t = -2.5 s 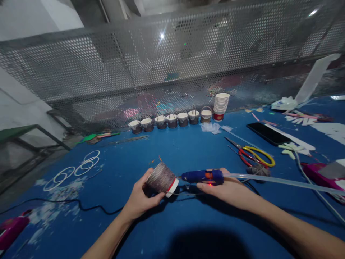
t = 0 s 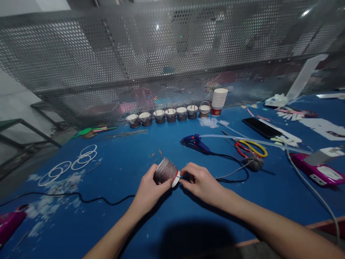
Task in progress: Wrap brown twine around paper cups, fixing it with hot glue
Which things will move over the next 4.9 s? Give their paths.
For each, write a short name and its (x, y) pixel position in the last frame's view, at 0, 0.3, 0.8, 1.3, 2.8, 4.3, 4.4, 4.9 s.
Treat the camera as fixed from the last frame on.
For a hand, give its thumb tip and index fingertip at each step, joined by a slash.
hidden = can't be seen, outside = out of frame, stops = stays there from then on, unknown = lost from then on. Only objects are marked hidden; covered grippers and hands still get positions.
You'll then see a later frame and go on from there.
twine-wrapped paper cup: (168, 173) (168, 173) (170, 174) (172, 176) (171, 173) (170, 175) (170, 176) (169, 182)
strand of brown twine: (226, 176) (226, 175) (227, 174) (227, 174) (226, 175) (221, 170) (220, 172) (211, 171)
left hand: (172, 178)/(164, 178) (174, 178)/(165, 179) (174, 182)/(169, 179) (172, 181)/(167, 181) (170, 177)/(169, 172) (174, 181)/(174, 175) stops
right hand: (181, 180)/(181, 180) (183, 178)/(181, 181) (183, 177)/(184, 181) (183, 178)/(185, 184) (179, 180)/(181, 178) (184, 175)/(180, 179) (183, 176)/(180, 181) (180, 181)/(181, 189)

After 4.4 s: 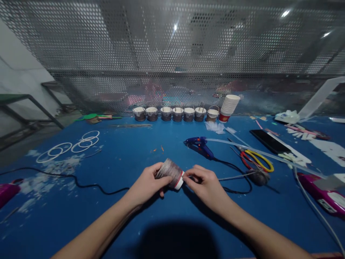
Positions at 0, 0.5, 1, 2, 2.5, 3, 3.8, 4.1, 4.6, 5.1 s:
twine-wrapped paper cup: (171, 174) (169, 180) (171, 182) (171, 180) (172, 178) (171, 178) (172, 175) (171, 175) (171, 171) (168, 167)
left hand: (175, 178)/(175, 175) (173, 180)/(174, 177) (174, 183)/(175, 179) (174, 184)/(174, 176) (173, 182)/(173, 177) (173, 181)/(173, 176) (168, 178)/(169, 179) (165, 177)/(165, 181) (172, 174)/(172, 158) (174, 177)/(163, 151)
right hand: (184, 177)/(181, 181) (181, 181)/(181, 190) (181, 180)/(181, 187) (184, 178)/(185, 185) (185, 178)/(185, 184) (184, 179)/(186, 183) (183, 179)/(185, 181) (180, 183)/(181, 176) (179, 182)/(183, 181) (185, 181)/(182, 182)

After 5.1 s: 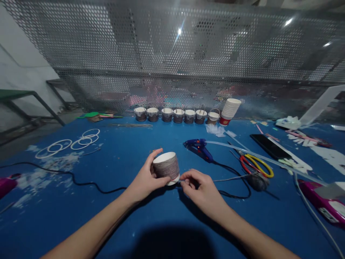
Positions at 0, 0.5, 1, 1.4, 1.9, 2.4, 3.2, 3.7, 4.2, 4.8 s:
twine-wrapped paper cup: (167, 168) (165, 163) (162, 160) (161, 161) stops
blue hot glue gun: (198, 147) (198, 147) (197, 147) (196, 147) (192, 180) (188, 186) (193, 184) (193, 186) (195, 181) (193, 187)
strand of brown twine: (224, 180) (176, 186) (238, 188) stops
left hand: (171, 178)/(162, 151) (167, 173)/(162, 154) (165, 170)/(161, 152) (164, 170)/(159, 152) stops
right hand: (183, 183)/(179, 184) (183, 204)/(178, 203) (202, 155)/(203, 150) (194, 152)/(194, 155) (188, 184)/(191, 189) (188, 189)/(187, 190) (191, 188)/(191, 190) (191, 189)/(192, 193) (190, 183)/(197, 190) (191, 189)/(192, 193)

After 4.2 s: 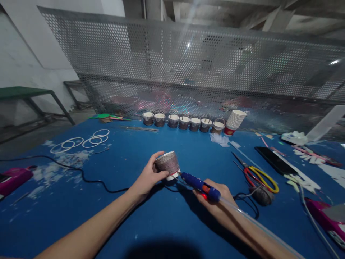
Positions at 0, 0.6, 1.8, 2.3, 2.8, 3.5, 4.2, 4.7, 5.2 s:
blue hot glue gun: (201, 187) (199, 193) (199, 194) (200, 192) (196, 196) (200, 189) (202, 186) (202, 188) (212, 153)
right hand: (196, 189)/(201, 197) (196, 196)/(196, 200) (195, 198)/(197, 202) (195, 195)/(199, 200) (193, 199)/(194, 204) (195, 193)/(202, 201) (196, 189)/(206, 199) (196, 191)/(207, 201) (208, 156)/(208, 167)

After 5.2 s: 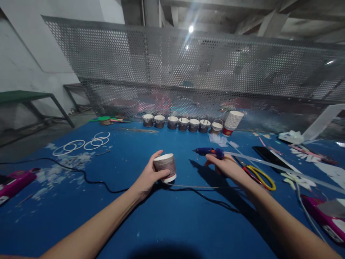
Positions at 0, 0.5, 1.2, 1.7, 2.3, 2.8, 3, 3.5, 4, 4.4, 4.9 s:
blue hot glue gun: (210, 153) (194, 151) (198, 153) stops
strand of brown twine: (198, 187) (198, 187) (219, 188) (214, 187) (217, 186) (220, 187) stops
left hand: (170, 170)/(162, 151) (168, 169)/(162, 153) (171, 166)/(156, 153) (175, 167)/(163, 157) (175, 169)/(164, 159) (175, 170)/(164, 158) (175, 170)/(165, 157) (174, 170)/(165, 156) (176, 173)/(166, 154) (174, 173)/(167, 154) (175, 173)/(170, 159)
right hand: (206, 155)/(207, 166) (193, 154)/(191, 156) (174, 184)/(178, 176) (176, 178)/(173, 181) (177, 176)/(176, 178) (179, 176)/(178, 177) (179, 176)/(178, 177) (181, 176)/(180, 177) stops

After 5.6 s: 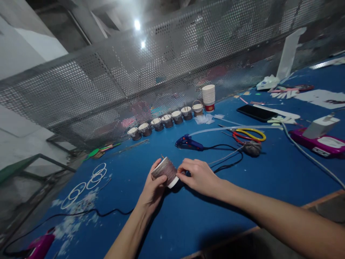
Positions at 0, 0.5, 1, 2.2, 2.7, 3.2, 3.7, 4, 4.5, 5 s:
twine-wrapped paper cup: (165, 172) (166, 174) (166, 173) (159, 167) stops
blue hot glue gun: (188, 142) (188, 142) (188, 142) (188, 142) (185, 142) (189, 158) (185, 174) (187, 172) (187, 176) (189, 169)
strand of brown twine: (218, 163) (218, 160) (219, 158) (176, 183) (176, 180) stops
left hand: (167, 175)/(161, 160) (170, 175)/(162, 161) (168, 175)/(162, 161) (163, 173)/(153, 159) (159, 173)/(154, 158) (157, 168)/(152, 160) (159, 169)/(152, 160) (160, 169)/(152, 160) (160, 170)/(154, 159) (158, 170)/(155, 161)
right hand: (179, 173)/(178, 176) (179, 174)/(178, 177) (179, 173)/(179, 176) (189, 202)/(180, 195) (188, 148)/(188, 144) (186, 164)/(190, 166) (184, 179)/(186, 179) (186, 177)/(189, 177) (187, 181)/(189, 180) (186, 175)/(192, 176)

